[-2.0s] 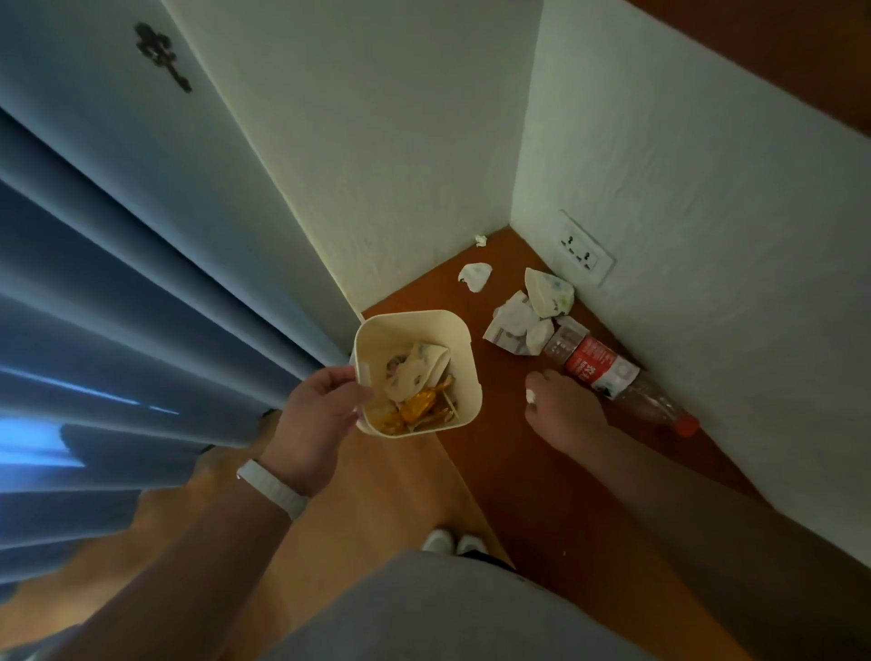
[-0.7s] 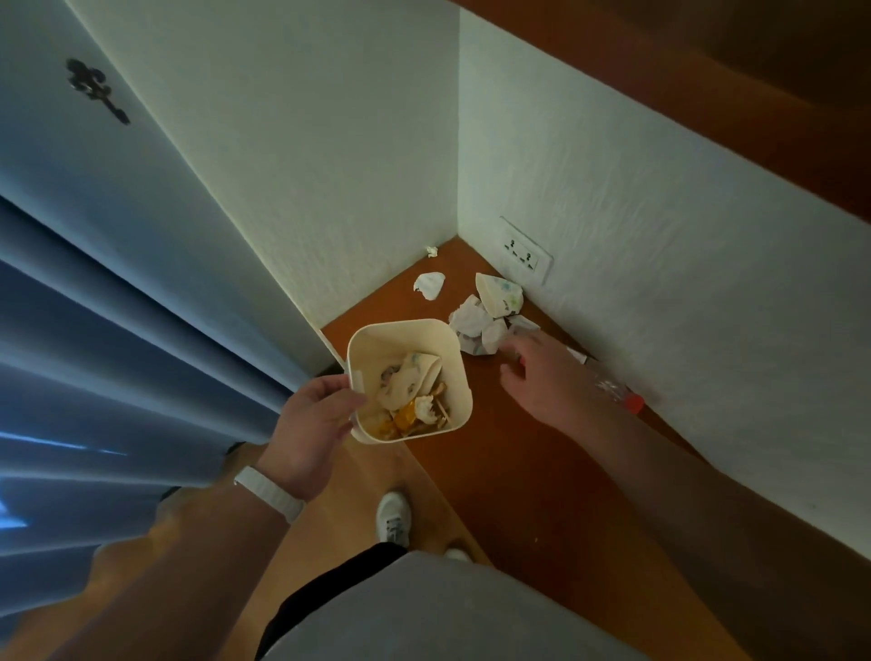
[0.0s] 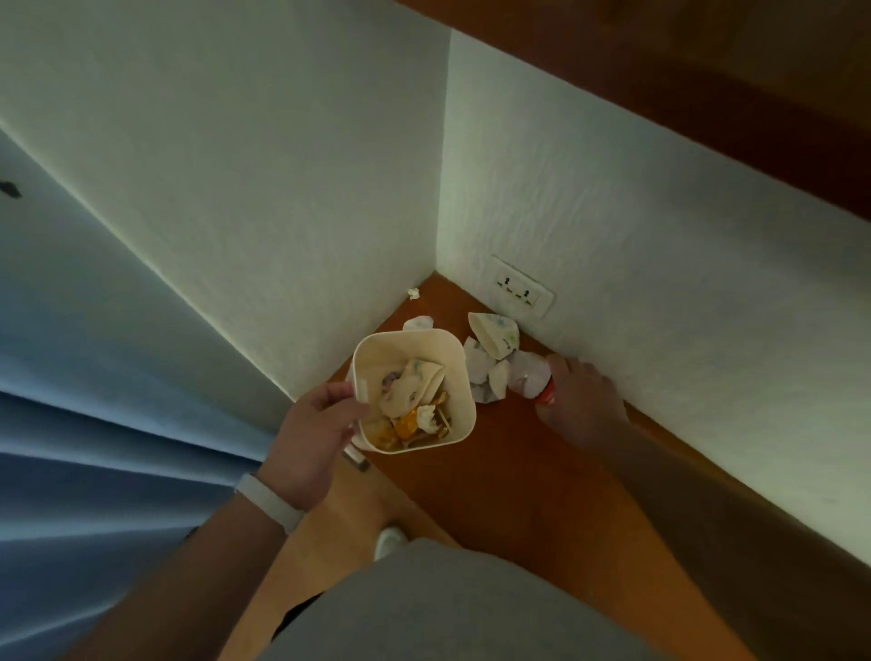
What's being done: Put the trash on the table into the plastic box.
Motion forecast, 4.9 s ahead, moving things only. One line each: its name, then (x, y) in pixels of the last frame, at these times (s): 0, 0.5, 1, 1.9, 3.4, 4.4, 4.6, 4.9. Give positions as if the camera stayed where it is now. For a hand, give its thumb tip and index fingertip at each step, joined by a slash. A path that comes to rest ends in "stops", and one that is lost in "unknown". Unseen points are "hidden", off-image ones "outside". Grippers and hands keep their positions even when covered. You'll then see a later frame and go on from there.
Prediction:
cream plastic box: (412, 390) (423, 369) (410, 392) (392, 358) (389, 368) (389, 375) (386, 377) (378, 368)
clear bottle with red label: (561, 386) (518, 293) (342, 363) (350, 350) (346, 376) (353, 415) (351, 407) (353, 387)
small white paper wad: (427, 418) (436, 399) (440, 414) (419, 395) (413, 404) hidden hidden hidden
large crumpled white paper: (486, 371) (486, 371) (486, 371) (486, 371) (498, 373) (400, 346) (406, 351) (394, 345)
left hand: (369, 409)/(371, 393) (378, 381)/(382, 369) (377, 385)/(380, 376) (348, 375)/(354, 365) (342, 380)/(350, 371) (352, 391)/(359, 384) (341, 391)/(348, 383) (333, 389)/(336, 377)
right hand: (534, 398)/(550, 359) (499, 310)/(582, 226) (376, 356)/(425, 281) (483, 351)/(483, 317) (528, 378)/(535, 365) (421, 369)/(419, 361) (443, 341)/(439, 329) (510, 360)/(515, 342)

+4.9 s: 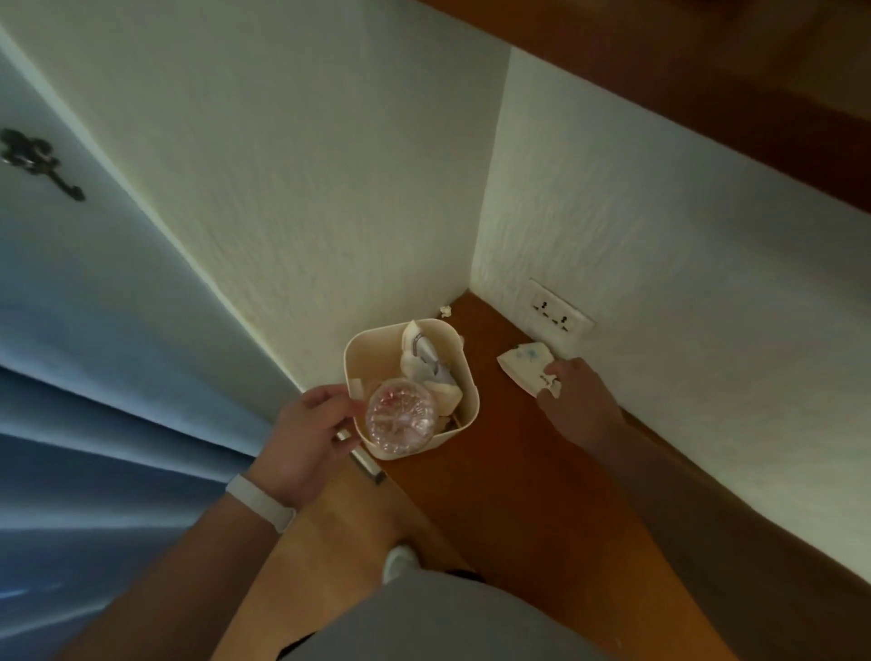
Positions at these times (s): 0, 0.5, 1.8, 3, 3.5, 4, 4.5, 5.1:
cream plastic box: (411, 387) (420, 373) (423, 389) (432, 388) (430, 400) (418, 407) (398, 421) (405, 421)
clear bottle with red label: (400, 414) (408, 403) (412, 422) (424, 419) (427, 431) (415, 440) (391, 459) (399, 458)
large crumpled white paper: (429, 365) (436, 357) (439, 374) (449, 371) (468, 408) (453, 415) (424, 404) (429, 403)
crushed patterned paper cup: (527, 365) (527, 365) (527, 365) (514, 332) (411, 372) (384, 396) (382, 401) (389, 398)
flat white paper scrap: hidden hidden hidden hidden hidden hidden (447, 348) (451, 370)
left hand: (366, 406)/(369, 393) (371, 391)/(378, 381) (374, 406)/(378, 392) (385, 406)/(391, 393) (385, 412)/(388, 397) (376, 424)/(373, 407) (354, 449)/(358, 434) (360, 449)/(362, 435)
right hand: (543, 387)/(549, 368) (551, 409)/(553, 389) (506, 350)/(508, 334) (531, 336)/(534, 323) (428, 369)/(420, 344) (415, 367)/(406, 360) (487, 370)/(484, 343) (468, 369)/(463, 372)

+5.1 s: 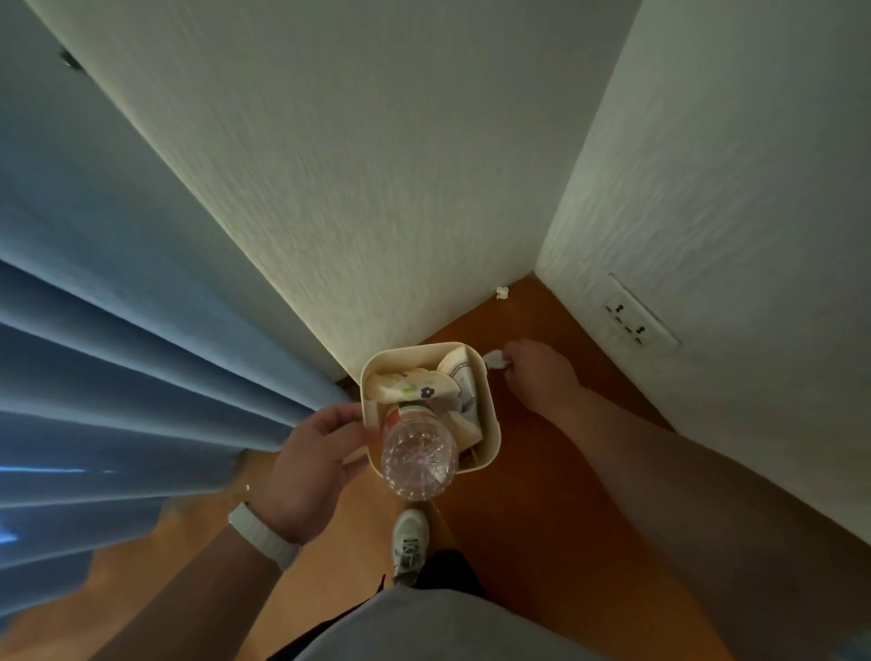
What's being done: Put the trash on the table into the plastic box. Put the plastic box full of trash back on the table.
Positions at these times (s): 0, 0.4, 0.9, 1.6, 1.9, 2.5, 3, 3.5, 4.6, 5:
cream plastic box: (430, 410) (435, 409) (442, 419) (434, 381) (450, 377) (446, 372) (453, 398) (444, 411) outside outside
clear bottle with red label: (416, 450) (422, 448) (431, 456) (438, 419) (449, 421) (443, 413) (449, 442) (436, 452) outside outside
large crumpled white paper: (461, 395) (469, 395) (479, 437) (464, 357) (478, 354) (481, 352) (495, 401) (485, 399) outside outside
crushed patterned paper cup: (414, 387) (421, 386) (425, 392) (420, 359) (433, 358) (433, 348) (441, 370) (432, 383) outside outside
flat white paper scrap: (495, 360) (506, 329) (414, 374) (401, 344) (416, 340) (414, 331) (418, 353) hidden hidden hidden
tiny white paper wad: (502, 292) (502, 292) (502, 292) (502, 297) (502, 300) (531, 319) (465, 330) (438, 359) outside outside
left hand: (377, 431)/(382, 415) (379, 431)/(389, 415) (388, 432)/(392, 415) (386, 406)/(391, 394) (401, 407)/(403, 394) (400, 388)/(397, 380) (399, 406)/(403, 394) (389, 419)/(390, 410) outside outside
right hand: (514, 363)/(508, 364) (523, 335)/(518, 331) (451, 375)/(442, 360) (488, 292)/(491, 295) (508, 314)/(505, 308) (530, 319)/(533, 319) (465, 332)/(463, 324) (499, 395)/(497, 370) outside unknown

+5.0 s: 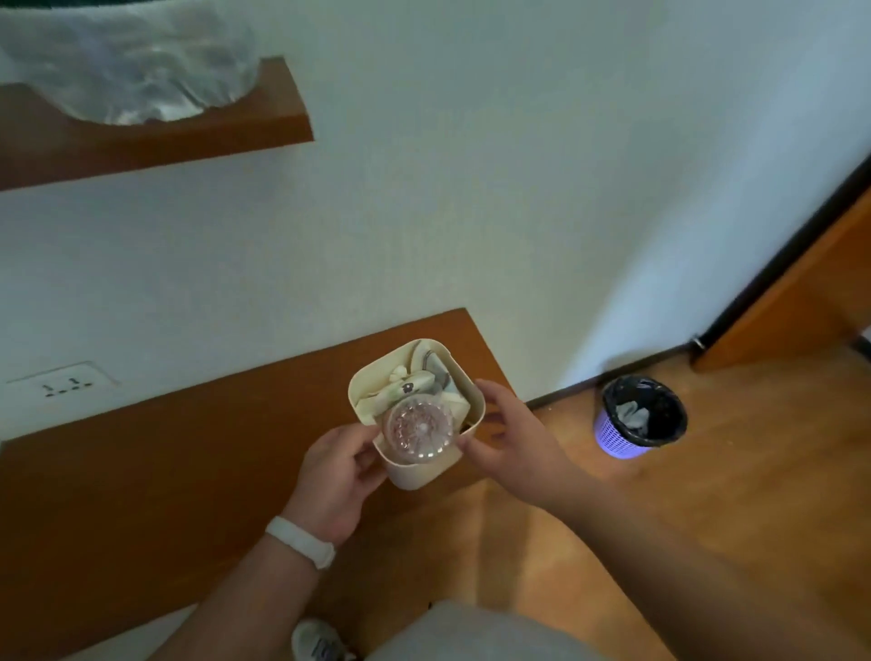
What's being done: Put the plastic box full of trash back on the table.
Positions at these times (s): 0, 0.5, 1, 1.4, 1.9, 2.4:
cream plastic box: (415, 409) (506, 396) (486, 336) (468, 315) (439, 308) (423, 305)
clear bottle with red label: (418, 428) (507, 412) (490, 351) (475, 329) (451, 322) (440, 313)
large crumpled white paper: (440, 376) (531, 368) (503, 311) (480, 292) (442, 289) (419, 285)
crushed patterned paper cup: (397, 393) (492, 376) (472, 324) (453, 307) (425, 306) (409, 308)
tiny white paper wad: (399, 372) (494, 358) (470, 309) (450, 294) (417, 295) (399, 299)
left hand: (377, 430)/(381, 425) (468, 410)/(467, 405) (457, 355)/(457, 353) (444, 339)/(444, 338) (429, 339)/(427, 338) (427, 326)/(406, 345)
right hand: (452, 436)/(463, 381) (545, 424)/(559, 373) (521, 349)/(527, 315) (496, 321)/(497, 293) (471, 305)/(457, 281) (455, 292)/(449, 285)

